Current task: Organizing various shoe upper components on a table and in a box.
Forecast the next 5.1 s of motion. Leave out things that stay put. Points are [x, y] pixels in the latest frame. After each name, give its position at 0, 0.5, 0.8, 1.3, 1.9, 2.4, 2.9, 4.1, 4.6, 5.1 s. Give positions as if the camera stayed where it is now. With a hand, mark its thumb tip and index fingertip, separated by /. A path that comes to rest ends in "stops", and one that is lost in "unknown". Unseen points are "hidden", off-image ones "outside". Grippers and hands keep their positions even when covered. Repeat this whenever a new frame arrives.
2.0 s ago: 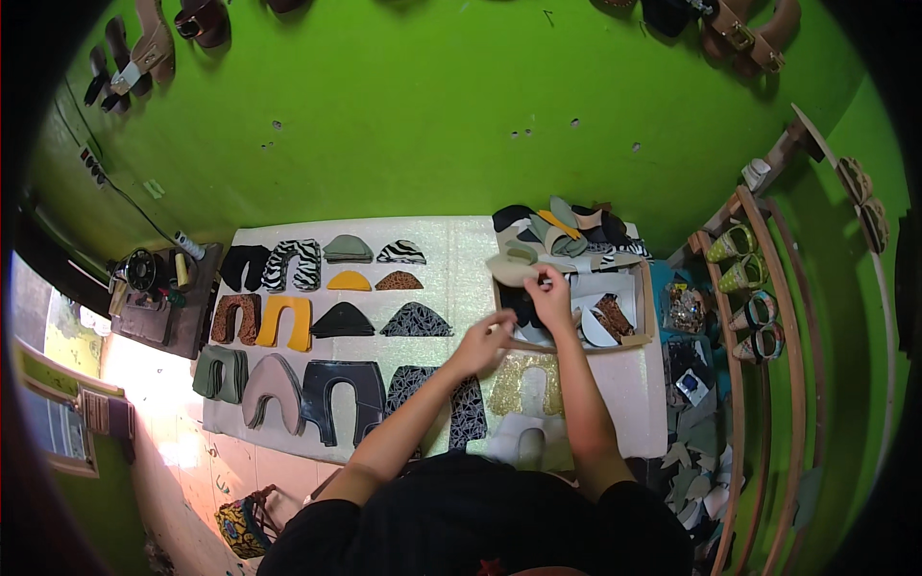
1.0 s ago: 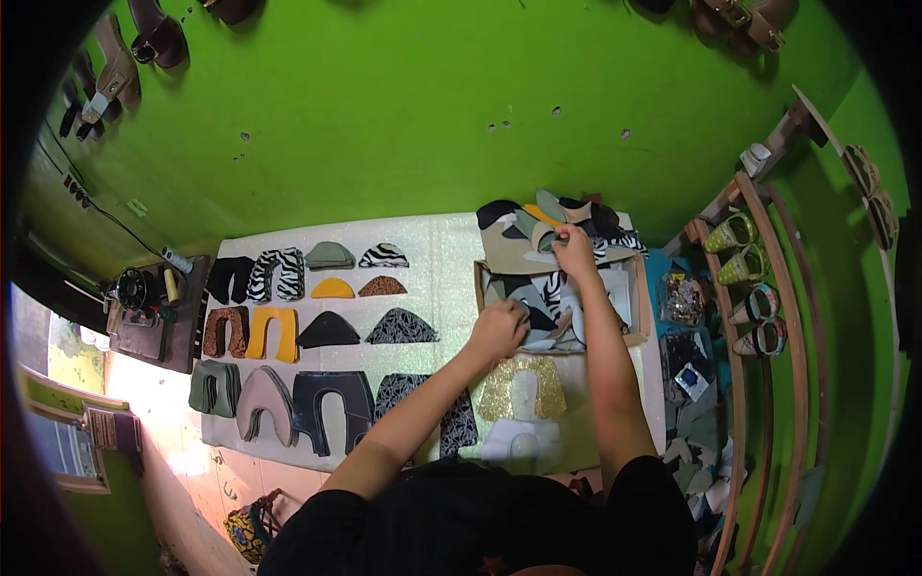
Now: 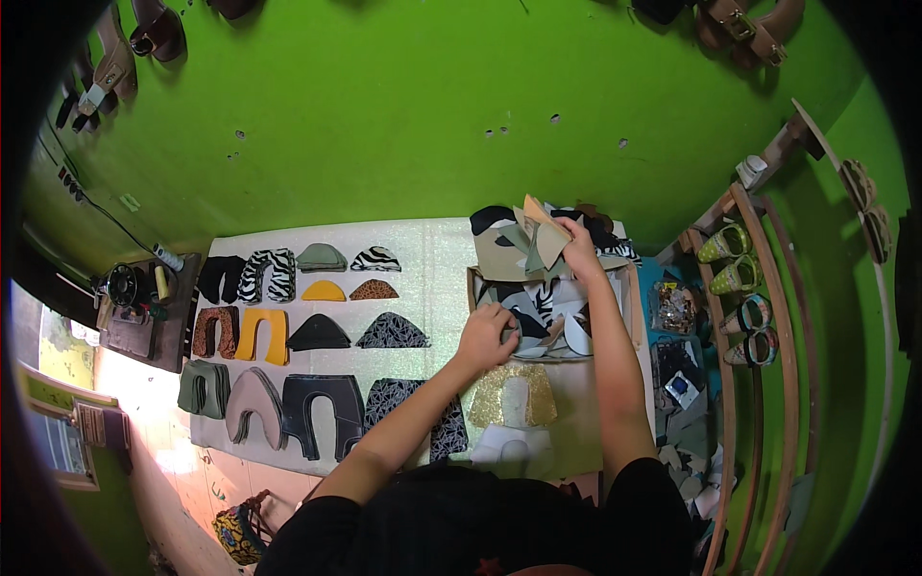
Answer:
yellow half-moon pieces: [537, 213] [529, 263] [497, 306] [503, 313] [476, 293] [471, 305] [473, 321] [393, 326] [321, 313] [322, 289]
left hand: [517, 331]/[510, 326] [512, 302]/[515, 292] [493, 303]/[502, 291] [491, 300]/[487, 287] [453, 282]/[455, 275] [441, 294]/[440, 293] [448, 311]/[453, 299] [380, 323]/[386, 302] [314, 311]/[318, 296] [312, 292]/[312, 289]
right hand: [551, 236]/[548, 225] [536, 283]/[526, 287] [561, 305]/[571, 297] [513, 305]/[535, 302] [536, 302]/[544, 304] [550, 287]/[556, 292] [488, 326]/[502, 311] [427, 321]/[429, 301] [352, 324]/[352, 310] [349, 291]/[355, 288]

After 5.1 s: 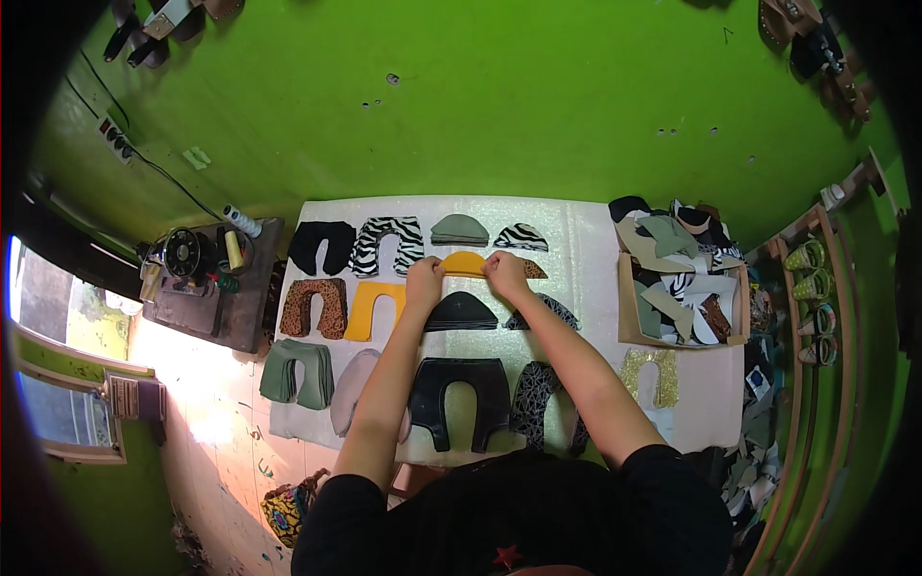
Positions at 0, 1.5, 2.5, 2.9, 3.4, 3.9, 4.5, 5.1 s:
pair of olive green half-moon pieces: hidden [653, 294] [676, 281] [664, 304] [612, 306] [619, 311] [622, 318] [637, 319]
left hand: [442, 266]/[439, 263] [641, 346]/[646, 316] [639, 353]/[639, 327] [665, 309]/[665, 284] [605, 299]/[600, 297] [612, 301]/[610, 301] [615, 304]/[611, 306] [611, 299]/[624, 289]
right hand: [482, 267]/[488, 264] [668, 286]/[670, 281] [684, 286]/[682, 285] [663, 300]/[655, 287] [620, 326]/[631, 318] [644, 305]/[652, 304] [663, 291]/[670, 285] [644, 309]/[651, 300]

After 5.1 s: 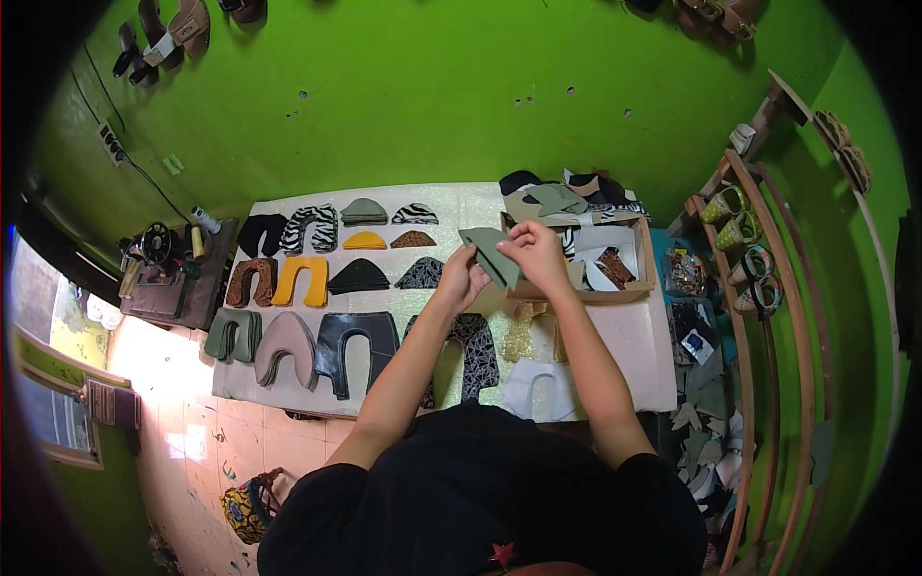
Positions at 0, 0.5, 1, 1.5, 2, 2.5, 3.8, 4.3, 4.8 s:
pair of olive green half-moon pieces: [490, 253] [459, 253] [415, 254] [377, 245] [358, 210] [362, 210] stops
left hand: [472, 244]/[489, 237] [443, 240]/[467, 226] [409, 245]/[430, 234] [369, 247]/[377, 241] [347, 218]/[350, 217] [352, 219]/[351, 213] [538, 270]/[541, 249] [547, 278]/[534, 226] [546, 279]/[533, 234]
right hand: [499, 246]/[509, 239] [465, 248]/[477, 238] [423, 254]/[436, 242] [400, 247]/[403, 251] [378, 216]/[382, 213] [382, 217]/[383, 216] [555, 267]/[555, 263] [565, 220]/[568, 213] [557, 215]/[561, 204]

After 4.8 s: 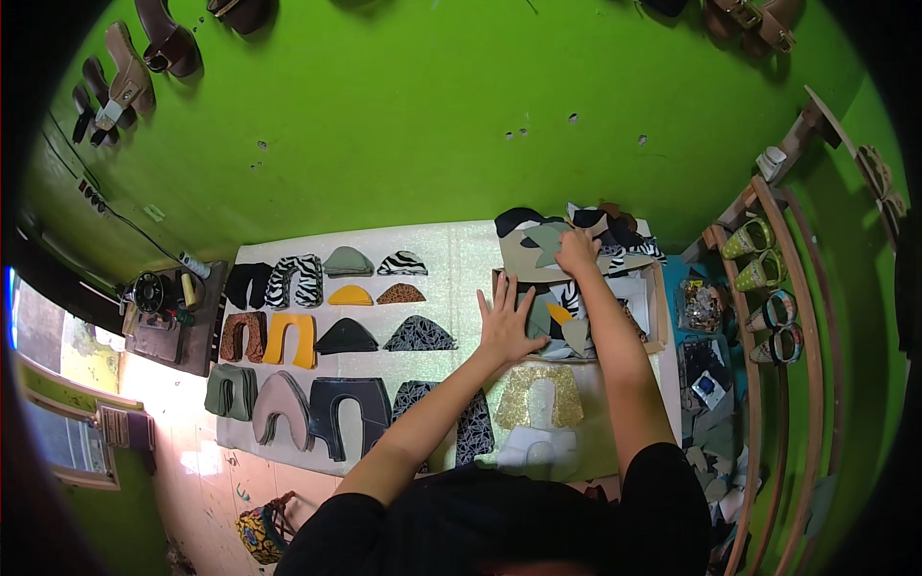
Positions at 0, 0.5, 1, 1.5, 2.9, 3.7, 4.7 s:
bunch of olive green half-moon pieces: [547, 242] [539, 240] [539, 239] [533, 242] [567, 299] [528, 301] [514, 302]
left hand: [546, 339]/[532, 288] [545, 336]/[530, 289] [547, 334]/[532, 292] [545, 334]/[530, 293] [547, 300]/[544, 286] [493, 301]/[493, 295] [495, 307]/[507, 292]
right hand: [561, 255]/[565, 240] [550, 244]/[557, 237] [559, 233]/[558, 234] [550, 238]/[556, 231] [588, 296]/[590, 293] [562, 296]/[563, 287] [531, 301]/[538, 292]

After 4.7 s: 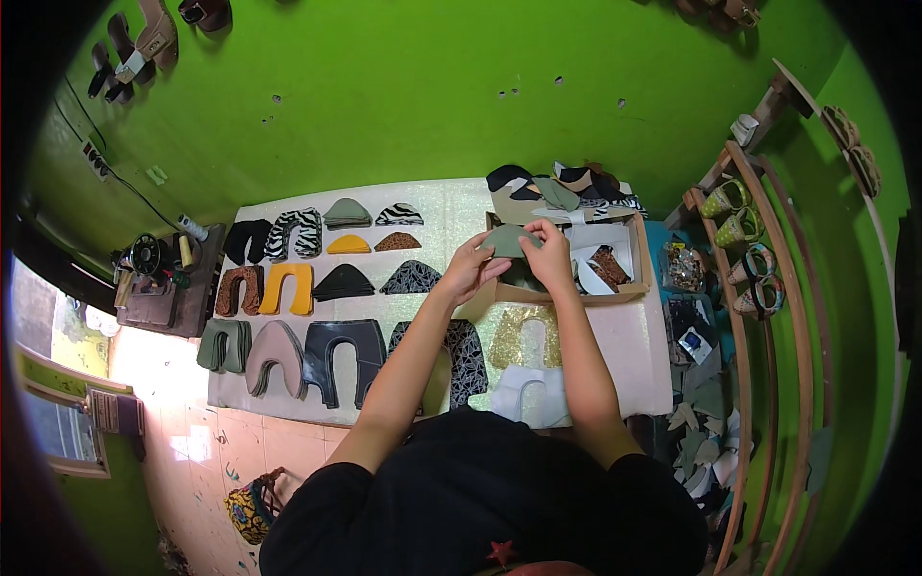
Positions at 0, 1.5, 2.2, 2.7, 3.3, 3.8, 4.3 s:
bunch of olive green half-moon pieces: [507, 240] [479, 244] [451, 255] [420, 259] [389, 266] [377, 262] [359, 259]
left hand: [490, 243]/[500, 232] [457, 250]/[471, 239] [443, 254]/[463, 244] [414, 257]/[434, 248] [385, 258]/[405, 249] [371, 262]/[385, 248] [358, 264]/[364, 249]
right hand: [523, 238]/[529, 231] [541, 231]/[542, 229] [473, 253]/[463, 243] [444, 271]/[431, 258] [412, 283]/[401, 266] [424, 243]/[415, 246] [400, 263]/[402, 263]

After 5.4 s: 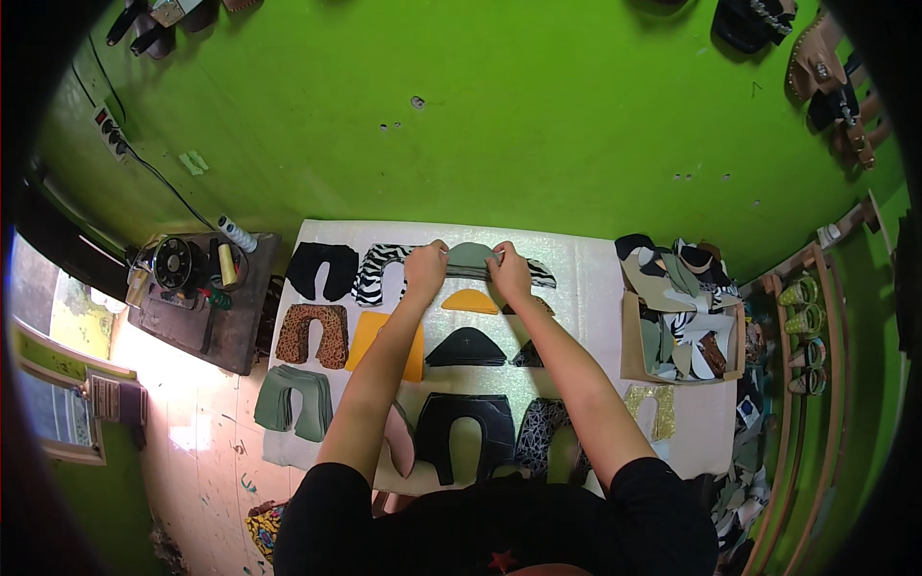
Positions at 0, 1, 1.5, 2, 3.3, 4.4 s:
left hand: [445, 256]/[445, 250] [458, 280]/[452, 258] [502, 296]/[491, 255] [606, 365]/[608, 334] [634, 395]/[633, 351] [653, 325]/[654, 328]
right hand: [489, 261]/[499, 251] [479, 283]/[478, 247] [509, 336]/[515, 309] [642, 343]/[652, 331] [650, 324]/[656, 320] [667, 329]/[668, 328]

